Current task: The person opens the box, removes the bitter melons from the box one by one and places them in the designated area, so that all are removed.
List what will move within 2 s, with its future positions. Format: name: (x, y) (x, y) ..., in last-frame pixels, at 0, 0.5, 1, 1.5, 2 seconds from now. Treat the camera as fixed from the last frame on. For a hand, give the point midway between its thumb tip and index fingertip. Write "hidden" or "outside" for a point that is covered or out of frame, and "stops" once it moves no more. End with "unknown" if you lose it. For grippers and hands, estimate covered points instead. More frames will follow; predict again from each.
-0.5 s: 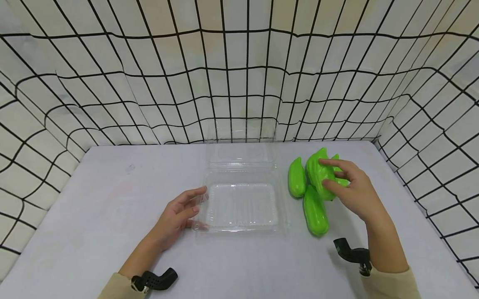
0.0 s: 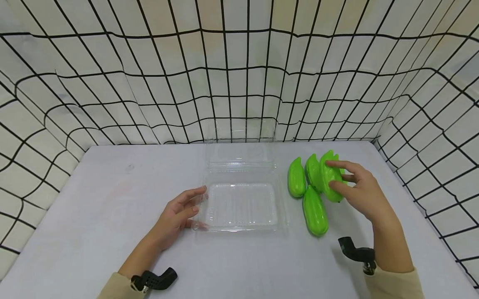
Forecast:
green bitter melon: (331, 177) (338, 182) (342, 193) (344, 204) (340, 207)
right hand: (318, 172) (324, 177) (325, 191) (324, 200) (320, 202)

